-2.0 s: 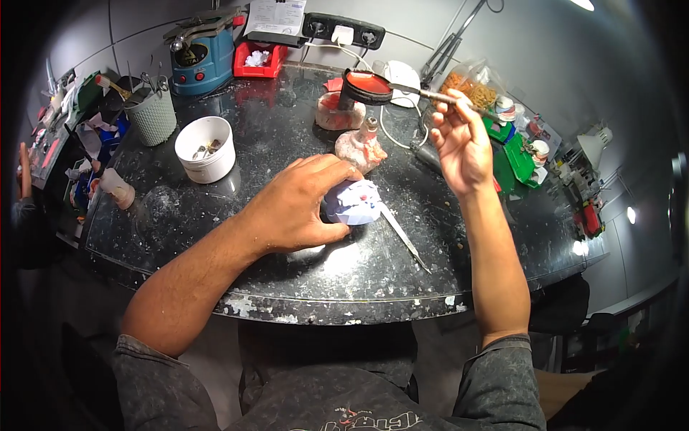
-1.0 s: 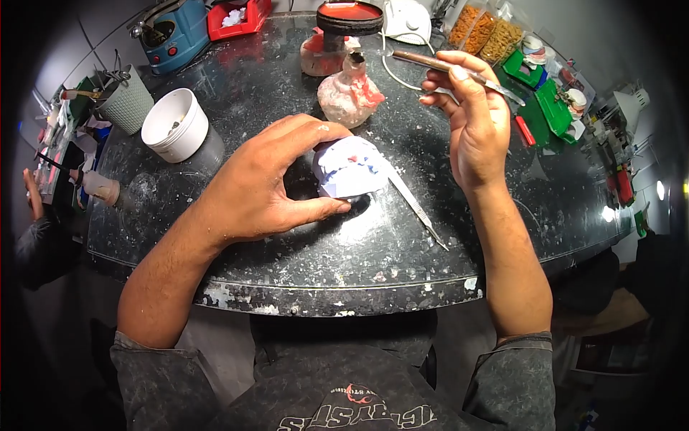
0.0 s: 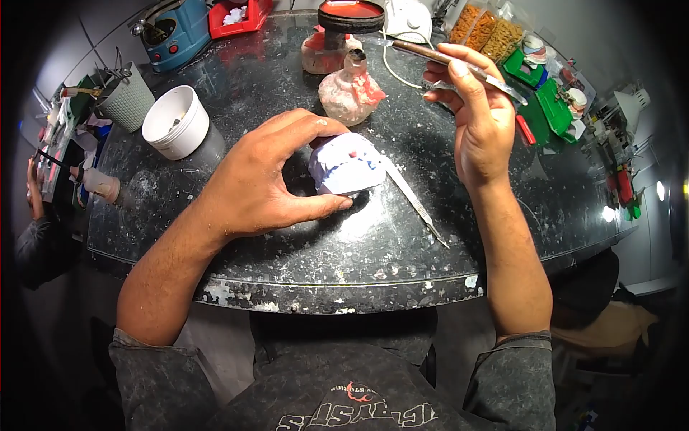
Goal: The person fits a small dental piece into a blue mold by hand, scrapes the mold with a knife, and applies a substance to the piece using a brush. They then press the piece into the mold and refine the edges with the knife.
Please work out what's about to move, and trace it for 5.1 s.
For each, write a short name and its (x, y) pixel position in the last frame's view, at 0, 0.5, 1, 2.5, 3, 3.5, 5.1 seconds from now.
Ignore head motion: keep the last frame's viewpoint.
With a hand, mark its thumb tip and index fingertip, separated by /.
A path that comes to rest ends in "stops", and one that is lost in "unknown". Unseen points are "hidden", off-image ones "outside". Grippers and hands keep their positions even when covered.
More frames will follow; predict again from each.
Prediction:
blue dental mold: (347, 164) (343, 161) (341, 160) (332, 151) (332, 151) (332, 151) (345, 152)
wooden-handled wax knife: (447, 59) (447, 61) (447, 62) (426, 104) (427, 104) (429, 102) (436, 107)
left hand: (334, 200)/(344, 133) (337, 194)/(343, 130) (328, 194)/(340, 129) (330, 188)/(329, 120) (330, 188)/(328, 120) (332, 186)/(332, 119) (330, 192)/(337, 123)

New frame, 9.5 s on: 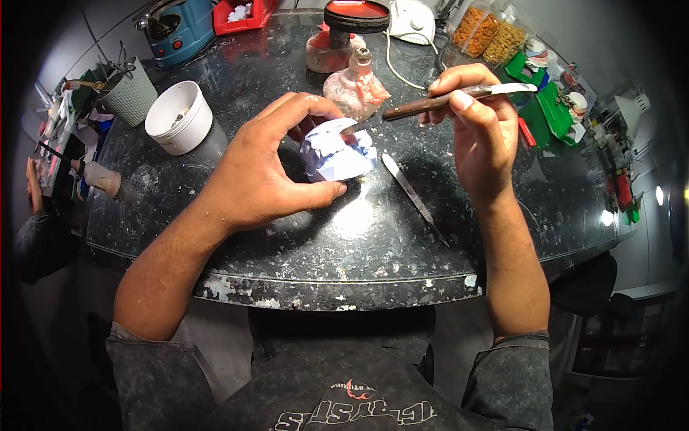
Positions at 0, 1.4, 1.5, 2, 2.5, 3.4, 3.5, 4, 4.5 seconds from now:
blue dental mold: (338, 150) (343, 155) (340, 150) (339, 169) (339, 172) (340, 175) stops
wooden-handled wax knife: (438, 102) (402, 134) stops
left hand: (331, 188)/(334, 119) (315, 188)/(350, 118) (312, 189)/(346, 109) (303, 206)/(353, 117) (308, 214)/(354, 123) (311, 221)/(358, 129) (311, 222)/(359, 131) (309, 226)/(359, 137) (309, 225)/(360, 137)
right hand: (461, 95)/(437, 85) (410, 106)/(417, 103) (408, 108)/(417, 93) (357, 184)/(374, 153) (360, 175)/(373, 156) (363, 174)/(371, 156) (364, 176)/(370, 157) (368, 175)/(367, 161) (368, 178)/(364, 168)

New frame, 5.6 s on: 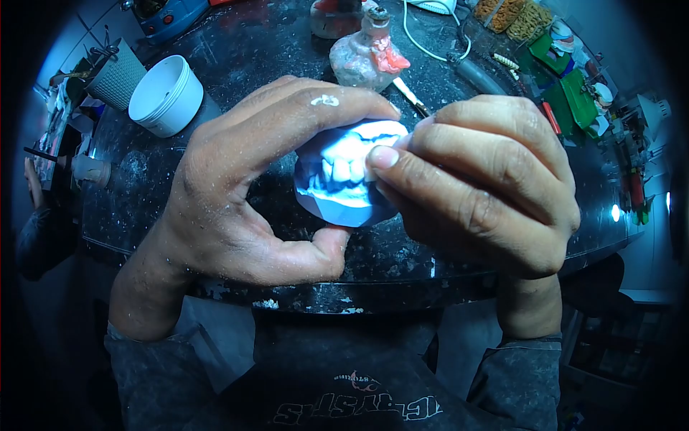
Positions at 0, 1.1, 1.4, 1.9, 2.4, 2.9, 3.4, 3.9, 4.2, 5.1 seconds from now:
blue dental mold: (348, 172) (349, 173) (349, 173) (348, 173) (348, 176) (348, 179) (353, 175) (361, 135) (373, 136) (374, 139)
left hand: (309, 224)/(378, 118) (307, 227)/(379, 117) (307, 228)/(376, 115) (309, 229)/(378, 117) (310, 229)/(382, 122) (310, 234)/(384, 125) (315, 234)/(380, 115) (360, 219)/(362, 55) (364, 218)/(329, 41) (358, 244)/(338, 63)
right hand: (386, 172)/(382, 162) (389, 181)/(401, 143) (387, 173)/(396, 147) (383, 167)/(390, 150) (384, 161)/(390, 149) (385, 162)/(389, 156) (401, 162)/(409, 148) (435, 128)/(440, 82) (417, 195)/(418, 92) (414, 191)/(411, 97)

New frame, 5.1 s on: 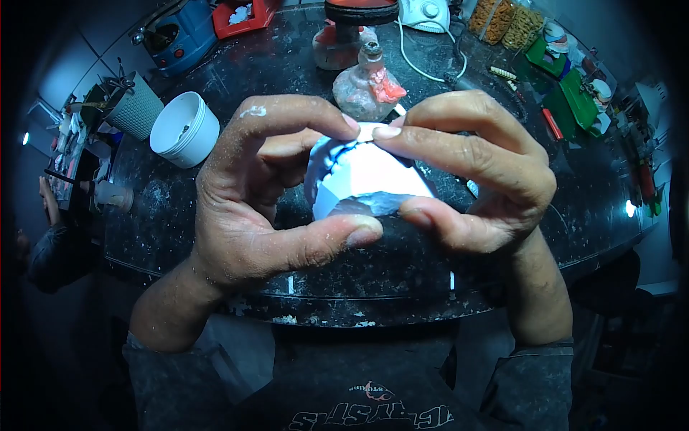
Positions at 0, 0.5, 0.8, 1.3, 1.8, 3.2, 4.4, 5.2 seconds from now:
blue dental mold: (366, 172) (367, 172) (366, 174) (371, 173) (371, 159) (372, 223) (372, 237) (371, 238)
wooden-handled wax knife: (448, 159) (448, 159) (448, 159) (448, 159) (429, 141) (515, 162) (513, 191) (514, 191)
left hand: (358, 260)/(331, 112) (357, 261)/(331, 115) (356, 262)/(334, 120) (360, 245)/(310, 87) (359, 223)/(322, 85) (347, 251)/(368, 246) (363, 261)/(372, 266) (361, 270)/(378, 266)

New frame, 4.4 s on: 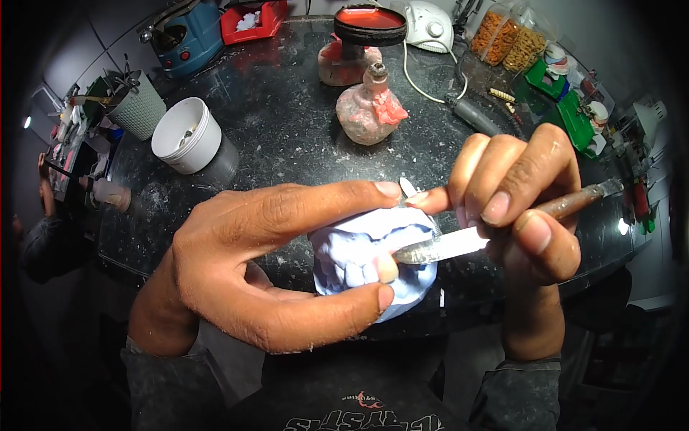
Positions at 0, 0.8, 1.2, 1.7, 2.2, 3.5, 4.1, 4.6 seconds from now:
wooden-handled wax knife: (506, 224) (506, 224) (506, 223) (506, 221) (491, 209) (460, 211) (459, 212) (477, 211)
left hand: (364, 282)/(374, 288) (362, 290)/(380, 289) (362, 289)/(380, 292) (361, 293)/(379, 288) (353, 311)/(323, 173) (332, 323)/(351, 227) (329, 324)/(350, 226) (331, 317)/(349, 209)
right hand: (545, 226)/(506, 195) (538, 230)/(507, 197) (545, 224)/(506, 198) (549, 219)/(503, 195) (397, 250)/(417, 207) (402, 231)/(410, 219) (402, 239)/(408, 218) (418, 220)/(412, 202)

